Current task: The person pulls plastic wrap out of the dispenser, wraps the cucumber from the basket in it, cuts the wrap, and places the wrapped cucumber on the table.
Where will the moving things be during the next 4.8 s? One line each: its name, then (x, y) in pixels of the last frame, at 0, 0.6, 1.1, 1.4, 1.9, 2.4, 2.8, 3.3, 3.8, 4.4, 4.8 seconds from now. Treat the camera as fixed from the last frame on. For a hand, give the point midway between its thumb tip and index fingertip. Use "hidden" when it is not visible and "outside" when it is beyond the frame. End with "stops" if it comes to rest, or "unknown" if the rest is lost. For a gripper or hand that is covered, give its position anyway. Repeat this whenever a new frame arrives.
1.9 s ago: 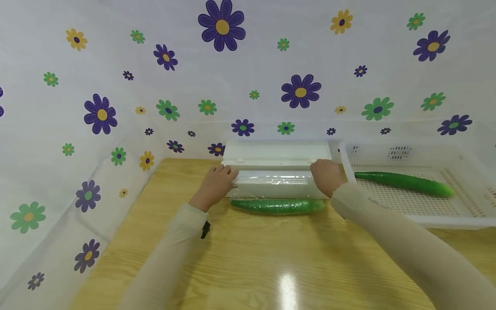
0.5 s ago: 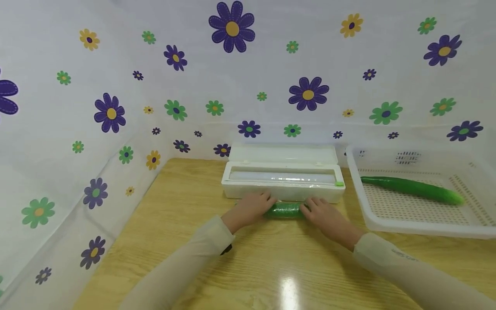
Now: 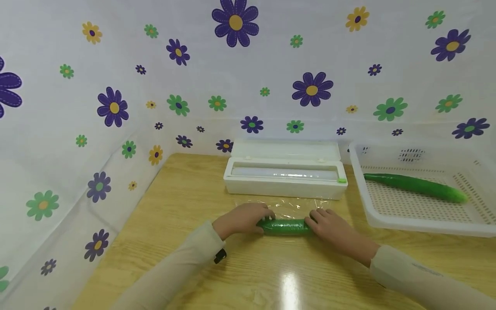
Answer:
green cucumber in plastic wrap: (287, 227) (289, 228) (290, 225) (291, 223) (291, 220) (291, 219) (290, 219) (290, 218) (289, 216) (285, 214) (286, 218)
left hand: (260, 221) (264, 225) (265, 220) (267, 218) (267, 216) (267, 215) (267, 213) (267, 215) (265, 209) (264, 207) (262, 213)
right hand: (301, 218) (300, 223) (301, 223) (300, 218) (311, 216) (312, 218) (309, 217) (309, 217) (304, 215) (293, 211) (294, 214)

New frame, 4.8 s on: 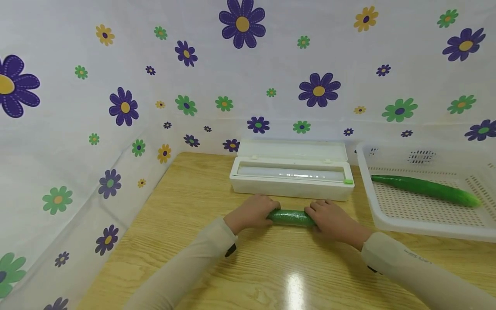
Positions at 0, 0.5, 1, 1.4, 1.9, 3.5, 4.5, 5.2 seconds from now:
green cucumber in plastic wrap: (291, 218) (289, 214) (288, 214) (288, 213) (289, 213) (291, 210) (293, 205) (293, 205)
left hand: (267, 212) (266, 207) (260, 209) (257, 207) (256, 207) (253, 204) (245, 198) (244, 195)
right hand: (299, 214) (297, 211) (297, 213) (298, 212) (301, 213) (314, 207) (321, 204) (321, 207)

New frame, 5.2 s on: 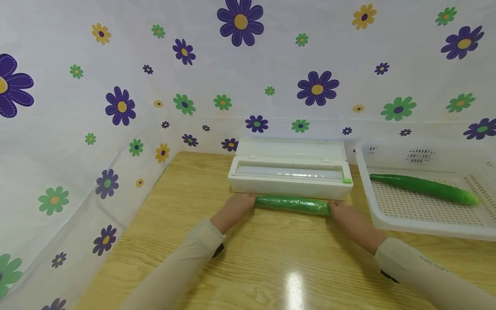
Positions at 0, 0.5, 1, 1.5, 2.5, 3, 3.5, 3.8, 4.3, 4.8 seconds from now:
green cucumber in plastic wrap: (292, 204) (286, 203) (280, 205) (257, 209) (247, 212) (235, 216) (231, 218) (220, 220) (197, 212) (189, 194)
left hand: (243, 195) (241, 195) (235, 198) (216, 208) (238, 209) (225, 215) (225, 214) (214, 215) (191, 209) (188, 190)
right hand: (320, 206) (316, 201) (313, 203) (291, 203) (268, 202) (250, 201) (241, 200) (239, 199) (272, 196) (344, 205)

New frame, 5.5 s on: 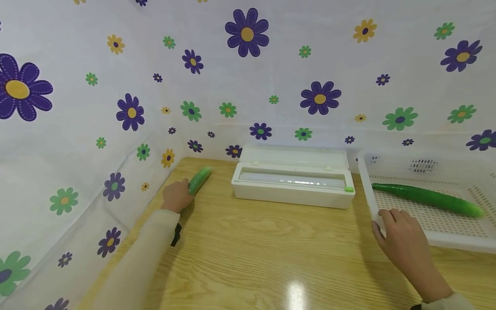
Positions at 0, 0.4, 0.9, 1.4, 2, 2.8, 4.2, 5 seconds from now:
left hand: (185, 186) (187, 187) (216, 175) (257, 177) (257, 183) (255, 183) (257, 181) (265, 174)
right hand: (360, 215) (360, 214) (352, 204) (312, 184) (309, 187) (310, 187) (309, 189) (300, 177)

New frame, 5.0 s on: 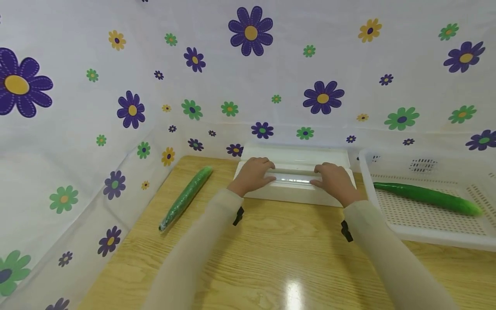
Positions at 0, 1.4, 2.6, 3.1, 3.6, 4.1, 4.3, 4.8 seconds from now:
clear plastic wrap sheet: (294, 179) (299, 178) (294, 174) (294, 173) (294, 171) (294, 169) stops
left hand: (266, 173) (260, 172) (242, 165) (241, 162) (240, 158) (239, 154) (238, 151) (237, 148)
right hand: (301, 176) (324, 173) (325, 172) (327, 169) (329, 164) (330, 158) (332, 156) (333, 152)

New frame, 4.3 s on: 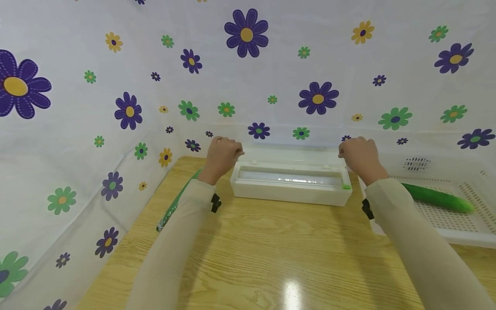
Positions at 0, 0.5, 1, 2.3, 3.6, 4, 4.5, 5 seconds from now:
clear plastic wrap sheet: (291, 168) (291, 166) (291, 163) (291, 159) (292, 161) (291, 168) (291, 180) (289, 199)
left hand: (235, 152) (234, 149) (232, 144) (227, 137) (220, 143) (218, 157) (215, 180) (214, 212)
right hand: (327, 156) (328, 152) (330, 147) (334, 138) (345, 142) (347, 154) (342, 177) (340, 213)

